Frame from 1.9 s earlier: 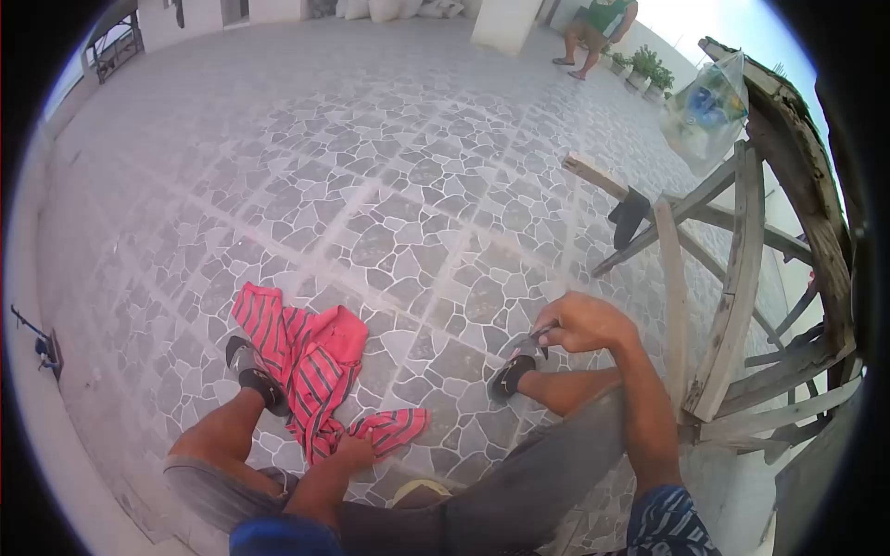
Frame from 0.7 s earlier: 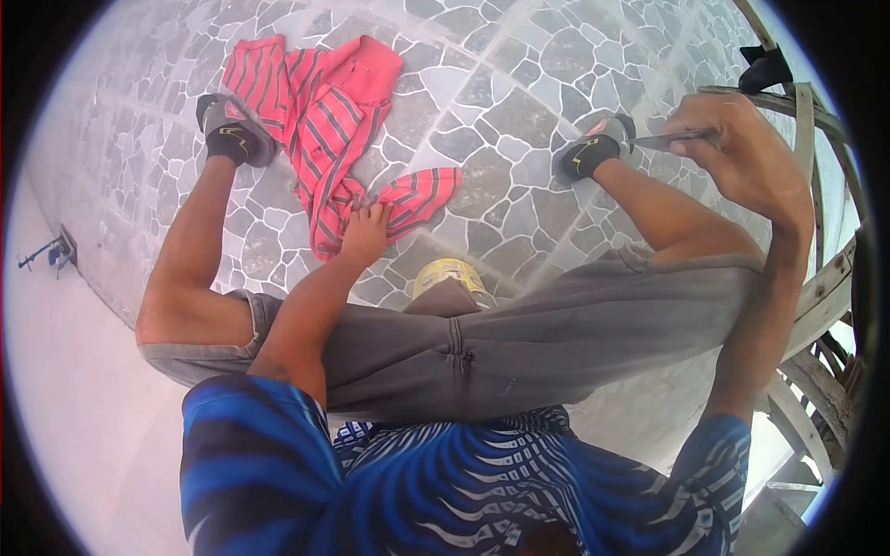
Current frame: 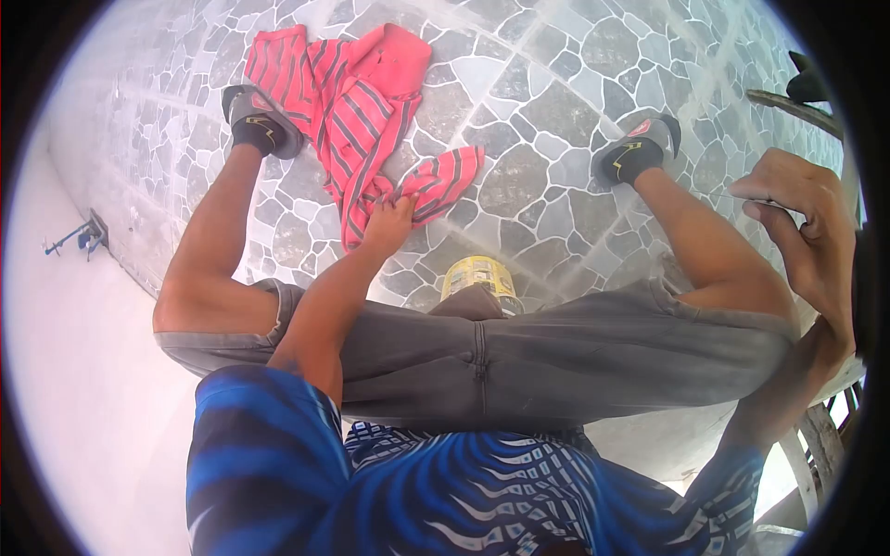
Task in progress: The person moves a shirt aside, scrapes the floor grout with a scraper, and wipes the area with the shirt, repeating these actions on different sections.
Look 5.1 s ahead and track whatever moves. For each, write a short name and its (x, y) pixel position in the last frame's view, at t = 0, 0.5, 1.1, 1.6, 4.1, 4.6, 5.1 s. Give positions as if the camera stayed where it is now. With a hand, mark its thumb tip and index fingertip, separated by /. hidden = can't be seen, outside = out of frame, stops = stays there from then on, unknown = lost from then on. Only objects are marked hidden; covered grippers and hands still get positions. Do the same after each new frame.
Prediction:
pink striped shirt: (360, 120) (356, 117) (236, 103) (218, 141) hidden hidden hidden
flat metal scraper with black handle: (768, 203) (739, 196) (647, 153) (442, 154) hidden hidden hidden
left hand: (408, 213)/(415, 189) (424, 170)/(434, 143) (129, 76)/(126, 59) (110, 138)/(111, 130) unknown
right hand: (768, 211)/(752, 191) (759, 208)/(750, 188) (661, 164)/(644, 135) (455, 153)/(440, 153) unknown

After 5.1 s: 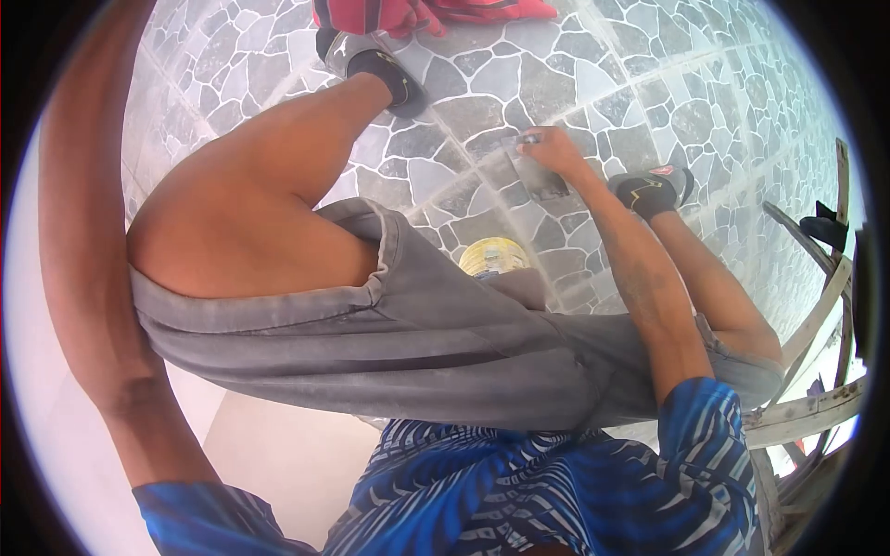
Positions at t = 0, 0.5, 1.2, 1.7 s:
pink striped shirt: hidden (457, 13) (481, 7) outside

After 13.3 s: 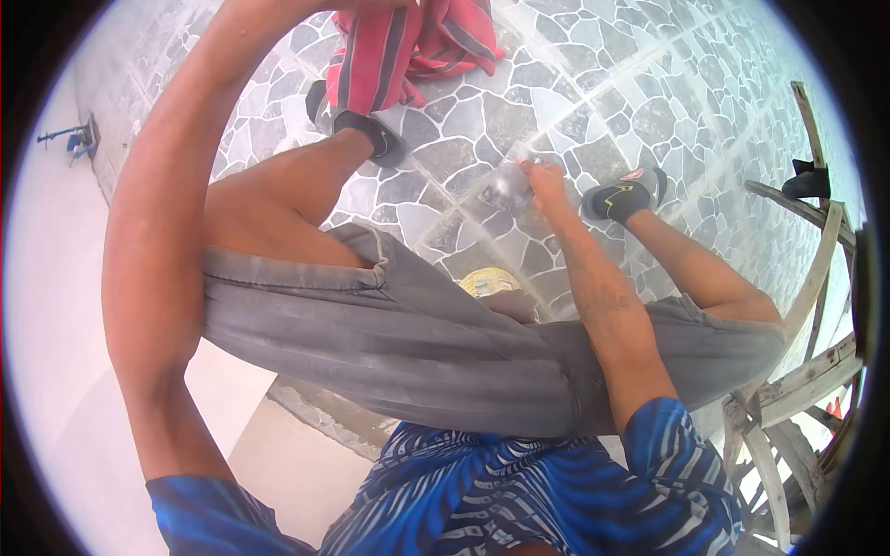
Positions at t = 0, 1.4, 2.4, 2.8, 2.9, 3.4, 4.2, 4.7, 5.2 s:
pink striped shirt: (406, 49) (466, 168) (484, 219) (486, 213) (473, 177) (149, 54) (227, 150) (238, 167) (266, 204)
flat metal scraper with black handle: (515, 182) (782, 176) (790, 223) (790, 224) (788, 216) (795, 223) (758, 163) (570, 176) (461, 195)
left hand: outside (508, 136)/(495, 140) (480, 260)/(469, 252) (471, 168)/(454, 166) (457, 79)/(440, 88) unknown
right hand: (524, 152)/(528, 142) (791, 187)/(787, 171) (790, 205)/(792, 185) (793, 196)/(792, 179) (793, 190)/(790, 172) (796, 209)/(797, 186) (761, 158)/(753, 134) (550, 160)/(545, 144) (450, 178)/(460, 174)

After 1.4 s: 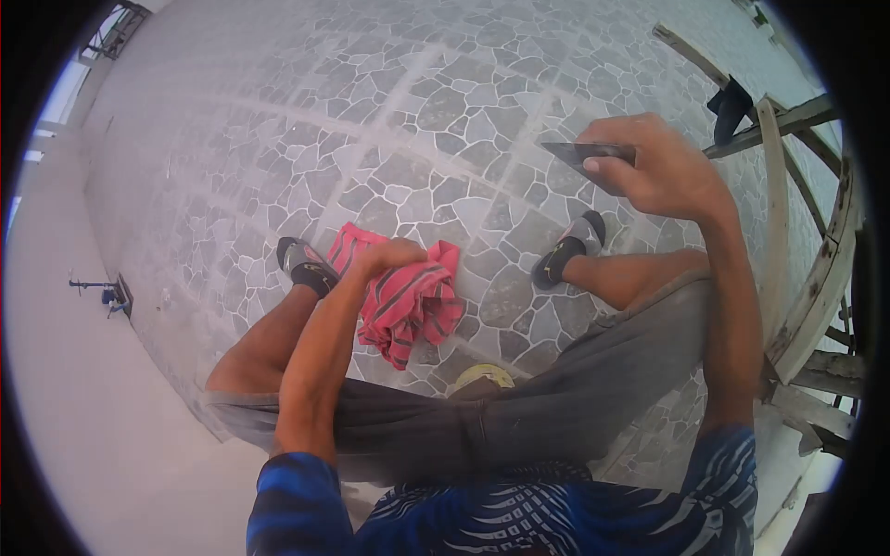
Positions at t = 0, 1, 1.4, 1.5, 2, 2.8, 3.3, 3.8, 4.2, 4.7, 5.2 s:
pink striped shirt: (406, 295) (451, 327) (438, 323) (408, 301) (167, 254) (241, 317) (254, 328) (283, 355) stops
flat metal scraper with black handle: (587, 160) (628, 189) (632, 189) (629, 184) (626, 187) (571, 167) (469, 272) (426, 313) (406, 316) (394, 318) (371, 307)
left hand: (425, 258)/(423, 264) (456, 361)/(450, 358) (410, 293)/(403, 295) (363, 237)/(361, 245) (78, 237)/(87, 232) (252, 365)/(256, 366) (312, 350)/(310, 351) stops
right hand: (599, 161)/(593, 149) (611, 176)/(608, 155) (607, 166)/(606, 149) (607, 160)/(605, 144) (609, 176)/(604, 153) (562, 163)/(557, 145) (448, 267)/(446, 255) (412, 303)/(422, 297) (398, 304)/(405, 296) (383, 301)/(387, 297) (364, 293)/(370, 290)

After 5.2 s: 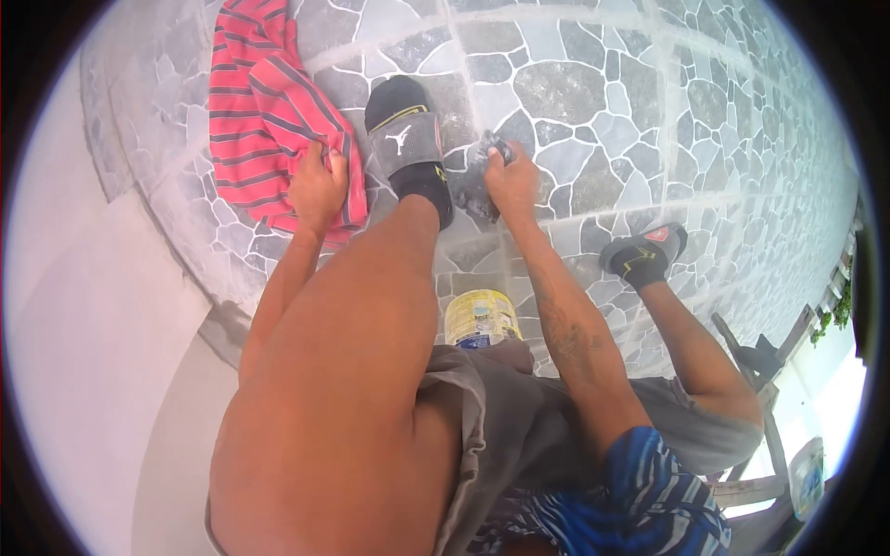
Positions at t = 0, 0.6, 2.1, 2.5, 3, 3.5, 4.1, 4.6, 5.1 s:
pink striped shirt: (275, 131) (272, 129) (267, 127) (267, 124) (266, 125) (268, 131) (425, 93) (418, 168) outside
flat metal scraper with black handle: (483, 177) (483, 176) (472, 81) (460, 77) (459, 76) (776, 281) (759, 361) stops
left hand: (336, 153)/(322, 144) (334, 154)/(321, 145) (332, 154)/(320, 147) (332, 154)/(319, 145) (330, 153)/(318, 144) (345, 147)/(322, 143) (506, 77)/(487, 68) (502, 223)/(488, 215) outside
right hand: (496, 158)/(499, 155) (489, 137)/(499, 128) (466, 48)/(474, 42) (458, 49)/(468, 45) (455, 45)/(464, 43) (784, 255)/(785, 238) (779, 352)/(781, 347) (786, 357)/(785, 352) (788, 355)/(788, 352)

